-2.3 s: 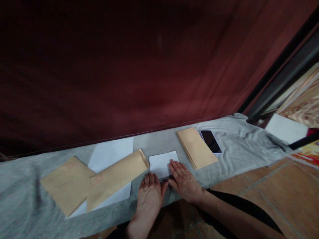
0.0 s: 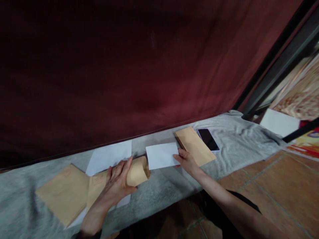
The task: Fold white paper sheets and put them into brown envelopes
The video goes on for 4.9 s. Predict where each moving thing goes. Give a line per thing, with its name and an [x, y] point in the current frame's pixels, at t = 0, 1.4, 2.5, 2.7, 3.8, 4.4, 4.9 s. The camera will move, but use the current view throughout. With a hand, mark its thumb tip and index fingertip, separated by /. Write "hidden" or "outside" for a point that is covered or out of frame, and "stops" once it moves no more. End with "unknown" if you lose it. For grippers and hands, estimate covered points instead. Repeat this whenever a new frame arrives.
folded white paper sheet: [162, 155] [162, 167] [165, 162] hidden hidden hidden hidden
brown envelope: [117, 181] [131, 176] [142, 175] stops
left hand: [132, 186]/[131, 159] [144, 185]/[144, 158] [154, 184]/[154, 157] [154, 185]/[154, 157] [153, 187]/[155, 163] [159, 188]/[158, 167] [159, 188]/[160, 167]
right hand: [173, 155]/[173, 158] [171, 164]/[172, 168] [166, 170]/[166, 176] [167, 170]/[166, 176] [167, 170]/[167, 174] [170, 163]/[170, 166] [166, 165]/[169, 173]

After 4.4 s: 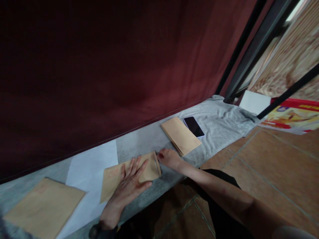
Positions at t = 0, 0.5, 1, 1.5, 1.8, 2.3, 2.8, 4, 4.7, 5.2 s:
brown envelope: [131, 175] [131, 175] [137, 167] [145, 156] stops
left hand: [149, 182]/[146, 162] [150, 182]/[148, 162] [150, 175]/[152, 158] [135, 163]/[145, 147] [131, 169]/[143, 154] [155, 163]/[153, 152] [148, 152]/[144, 143] [158, 170]/[154, 156] [154, 177]/[156, 167] [154, 179]/[157, 169]
right hand: [158, 157]/[159, 159] [154, 159]/[158, 166] [160, 156]/[160, 160] [159, 168]/[160, 172] [158, 173]/[160, 180] [163, 159]/[160, 161] [162, 167]/[158, 169] [163, 164]/[161, 166] [164, 169]/[160, 167] [164, 168]/[160, 167]

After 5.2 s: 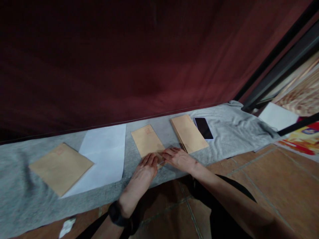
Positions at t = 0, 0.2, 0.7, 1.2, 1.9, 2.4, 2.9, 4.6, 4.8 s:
left hand: [154, 168]/[159, 159] [154, 168]/[158, 160] [156, 170]/[159, 162] [151, 167]/[157, 161] [161, 177]/[156, 164] [164, 179]/[158, 163] [165, 178]/[161, 162] unknown
right hand: [165, 161]/[162, 158] [165, 161]/[162, 158] [166, 162]/[162, 158] [165, 158]/[162, 157] [164, 173]/[158, 165] [170, 166]/[165, 159] [163, 175]/[158, 162] [156, 167]/[157, 154] [155, 170]/[155, 156]

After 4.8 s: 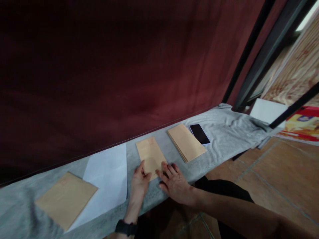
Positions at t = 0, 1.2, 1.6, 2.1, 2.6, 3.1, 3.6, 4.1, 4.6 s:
left hand: [149, 172]/[145, 161] [169, 187]/[162, 172] [162, 191]/[165, 172] [162, 190]/[158, 173] [165, 190]/[160, 172] [167, 189]/[156, 174] [158, 188]/[155, 173] [158, 183]/[155, 169] [162, 158]/[160, 149]
right hand: [159, 184]/[158, 169] [163, 175]/[158, 166] [157, 189]/[154, 173] [164, 189]/[159, 173] [167, 187]/[162, 171] [171, 185]/[167, 168] [161, 190]/[157, 173] [165, 185]/[164, 167] [163, 186]/[163, 167]

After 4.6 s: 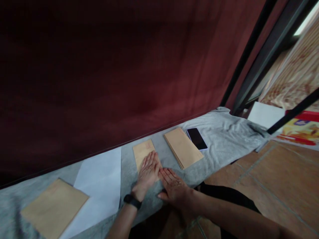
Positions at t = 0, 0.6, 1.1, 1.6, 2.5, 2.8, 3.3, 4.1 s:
left hand: [158, 164]/[156, 155] [156, 160]/[153, 150] [149, 181]/[139, 171] unknown
right hand: [158, 196]/[159, 175] [157, 196]/[159, 174] [156, 195]/[158, 174] [156, 188]/[157, 172] [152, 178]/[151, 184] [155, 184]/[150, 181] [156, 195]/[151, 179] [155, 200]/[150, 182]

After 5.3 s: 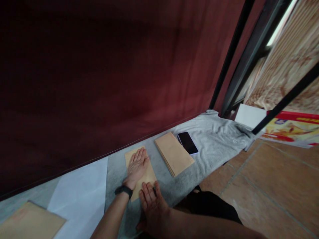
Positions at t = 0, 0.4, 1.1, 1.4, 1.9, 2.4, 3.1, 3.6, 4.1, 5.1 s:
left hand: [147, 159]/[145, 150] [148, 171]/[150, 160] [150, 208]/[148, 189] [155, 211]/[147, 190] [152, 204]/[142, 193] [161, 206]/[154, 189] [164, 206]/[156, 186] [164, 205]/[156, 186] [165, 206]/[156, 186] [166, 205]/[158, 190]
right hand: [135, 226]/[140, 194] [140, 217]/[140, 195] [152, 214]/[147, 189] [154, 214]/[152, 188] [159, 203]/[155, 189] [148, 191]/[145, 179] [142, 168]/[143, 157] [137, 165]/[141, 153] [129, 170]/[126, 163] [142, 185]/[141, 171]

